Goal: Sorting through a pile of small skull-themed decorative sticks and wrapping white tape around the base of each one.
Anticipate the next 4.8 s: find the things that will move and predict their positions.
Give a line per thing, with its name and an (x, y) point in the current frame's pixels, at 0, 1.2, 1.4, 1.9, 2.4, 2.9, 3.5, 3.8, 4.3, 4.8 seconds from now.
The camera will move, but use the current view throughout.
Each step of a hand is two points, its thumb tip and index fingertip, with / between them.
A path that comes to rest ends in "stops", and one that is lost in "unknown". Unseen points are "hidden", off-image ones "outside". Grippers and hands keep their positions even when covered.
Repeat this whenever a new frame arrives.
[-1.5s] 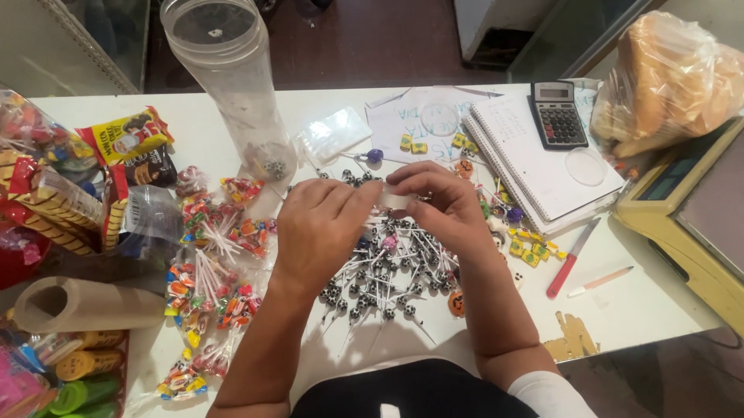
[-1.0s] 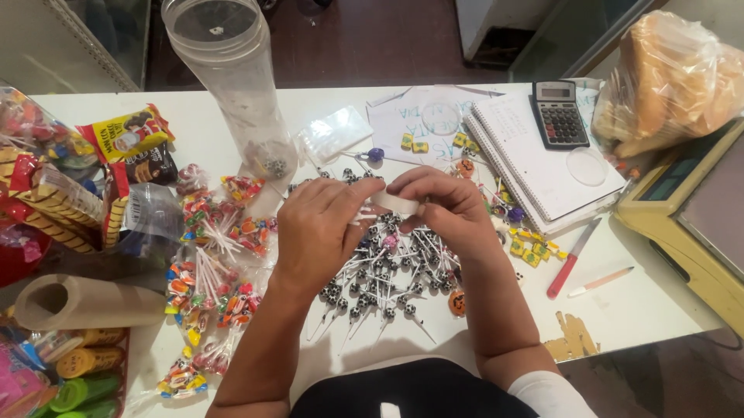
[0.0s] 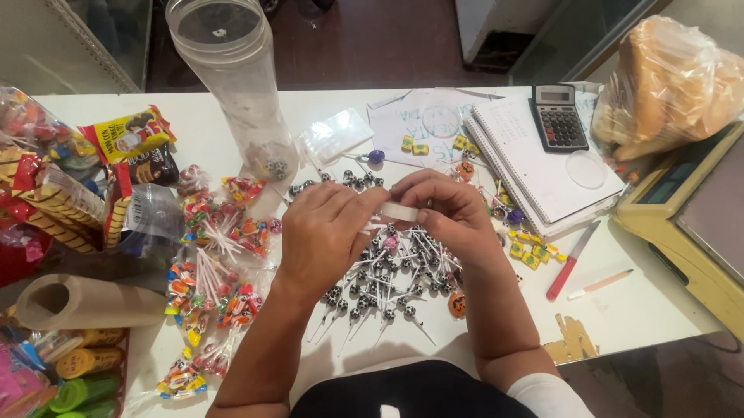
bunch of skull lollipops with white sticks: (373, 224) (371, 212) (363, 213) (379, 221) (368, 217) (379, 219) (357, 210) (369, 213) (368, 215) (358, 209)
left hand: (384, 218)/(383, 192) (378, 209)/(378, 181) (380, 211)/(381, 185) (384, 213)/(386, 187) (385, 214)/(383, 186) (382, 212)/(384, 188) (379, 211)/(379, 186) (370, 207)/(371, 185) (370, 207)/(376, 184) (383, 211)/(380, 191)
right hand: (414, 217)/(402, 210) (401, 208)/(394, 197) (414, 207)/(399, 202) (401, 209)/(401, 201) (412, 210)/(401, 204) (411, 207)/(401, 200) (416, 209)/(398, 205) (405, 202)/(396, 190) (413, 201)/(399, 197) (400, 233)/(399, 179)

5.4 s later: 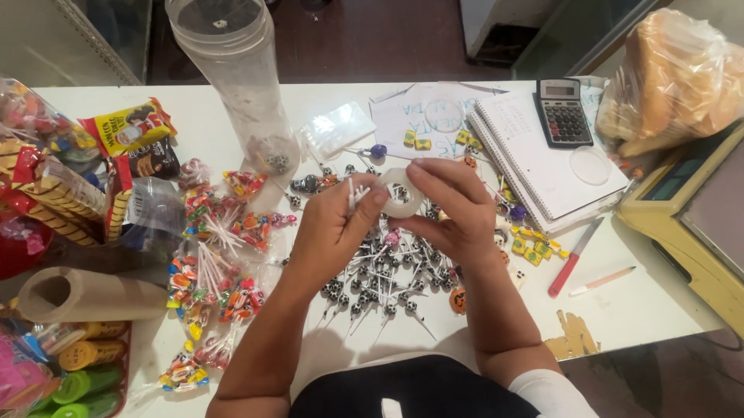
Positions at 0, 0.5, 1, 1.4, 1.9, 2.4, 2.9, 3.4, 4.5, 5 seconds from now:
roll of whitish clear tape: (399, 193) (398, 185) (396, 187) (397, 188) (396, 186) (386, 192) (382, 187) (381, 194) (388, 205) (387, 205)
bunch of skull lollipops with white sticks: (357, 195) (357, 194) (361, 198) (364, 198) (355, 199) (346, 197) (342, 191) (345, 194) (353, 200) (352, 200)
left hand: (382, 195)/(389, 198) (382, 190)/(396, 200) (387, 192)/(405, 202) (388, 197)/(404, 208) (389, 203)/(382, 189) (379, 194)/(386, 189) (365, 183)/(384, 194) (370, 188)/(384, 199) (379, 200)/(385, 206) (379, 198)/(384, 202)
right hand: (392, 214)/(410, 168) (398, 204)/(417, 180) (402, 204)/(407, 204) (399, 213)/(409, 209) (408, 209)/(425, 190) (390, 213)/(397, 182) (394, 210)/(397, 196) (387, 210)/(395, 184) (405, 213)/(402, 198) (406, 211)/(399, 194)

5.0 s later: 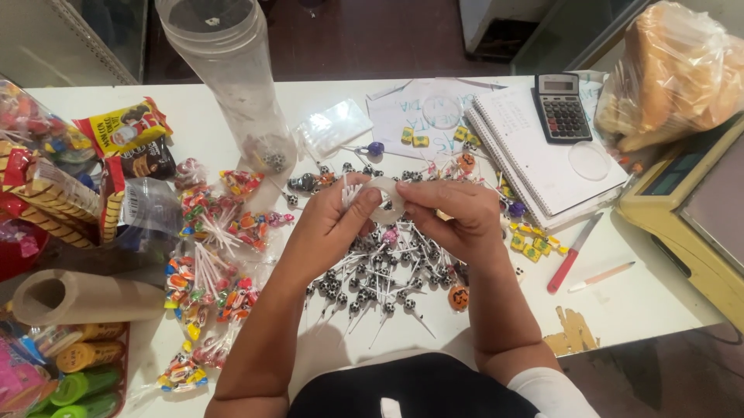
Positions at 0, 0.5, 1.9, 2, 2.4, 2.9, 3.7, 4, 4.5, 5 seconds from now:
roll of whitish clear tape: (385, 200) (385, 200) (386, 198) (386, 198) (398, 207) (400, 192) (399, 181) (399, 179) (393, 182) (401, 181)
bunch of skull lollipops with white sticks: (350, 195) (351, 195) (358, 192) (359, 192) (368, 198) (363, 188) (373, 214) (374, 211) (366, 206) (372, 212)
left hand: (377, 193)/(382, 196) (379, 194)/(378, 192) (379, 192)/(380, 191) (380, 193)/(379, 189) (391, 199)/(397, 201) (386, 190)/(386, 175) (377, 203)/(387, 171) (381, 194)/(389, 171) (376, 195)/(382, 170) (382, 199)/(388, 170)
right hand: (404, 206)/(396, 189) (403, 202)/(398, 188) (403, 206)/(404, 191) (403, 203)/(402, 189) (413, 197)/(408, 186) (400, 219)/(399, 203) (394, 205)/(396, 191) (392, 199)/(395, 188) (387, 205)/(385, 190) (390, 197)/(398, 187)

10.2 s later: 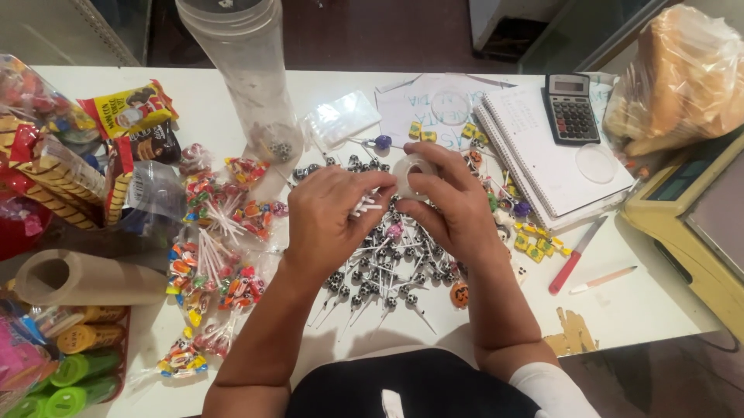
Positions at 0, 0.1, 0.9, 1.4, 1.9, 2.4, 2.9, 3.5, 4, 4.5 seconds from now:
roll of whitish clear tape: (413, 178) (412, 178) (399, 197) (396, 204) (402, 180) (410, 196) (405, 174) hidden hidden (404, 173)
bunch of skull lollipops with white sticks: (367, 204) (368, 206) (340, 181) (357, 179) (352, 167) (381, 182) (357, 160) (366, 176) (375, 175) (380, 179)
left hand: (389, 192)/(392, 179) (390, 192)/(393, 179) (351, 182)/(345, 176) (369, 183)/(366, 175) (366, 171)/(359, 162) (392, 184)/(384, 167) (371, 162)/(378, 153) (365, 145)/(379, 163) (386, 197)/(384, 157) (375, 192)/(380, 171)
right hand: (396, 199)/(402, 184) (395, 199)/(401, 184) (403, 211)/(400, 213) (409, 191)/(396, 162) (398, 184)/(391, 164) (396, 170)/(390, 182) (400, 172)/(399, 168) (374, 179)/(380, 176) (381, 182)/(390, 177) (399, 180)/(392, 167)

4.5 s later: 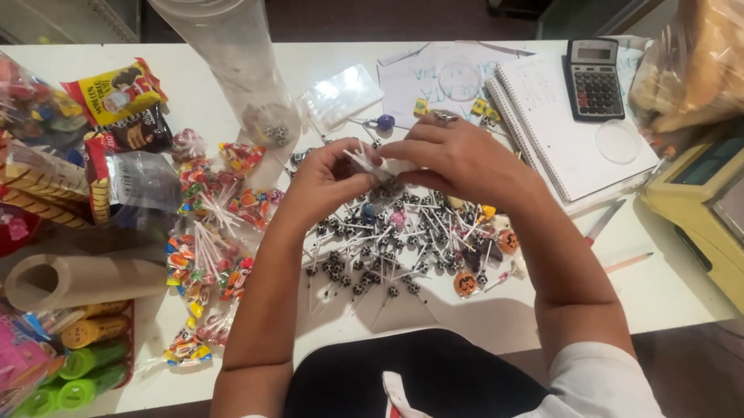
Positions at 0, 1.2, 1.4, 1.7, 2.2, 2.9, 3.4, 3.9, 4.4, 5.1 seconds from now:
roll of whitish clear tape: (401, 167) (385, 146) (385, 173) (383, 190) (404, 146) (434, 153) (401, 241) (444, 118) (416, 129) (401, 148)
bunch of skull lollipops with white sticks: (377, 172) (402, 169) (397, 159) (377, 139) (384, 174) (387, 162) (404, 165) (423, 193) (424, 212) (418, 207)
left hand: (371, 186)/(376, 163) (378, 178)/(383, 158) (373, 164)/(375, 145) (356, 145)/(361, 128) (397, 174)/(398, 169) (393, 172)/(389, 153) (393, 167)/(394, 156) (401, 193)/(403, 182) (405, 206)/(405, 200) (405, 206)/(412, 202)
right hand: (396, 174)/(388, 160) (392, 158)/(403, 141) (378, 168)/(373, 160) (371, 218)/(366, 207) (392, 178)/(381, 161) (403, 176)/(403, 147) (379, 218)/(370, 224) (409, 145)/(411, 104) (400, 170)/(395, 116) (397, 173)/(381, 132)

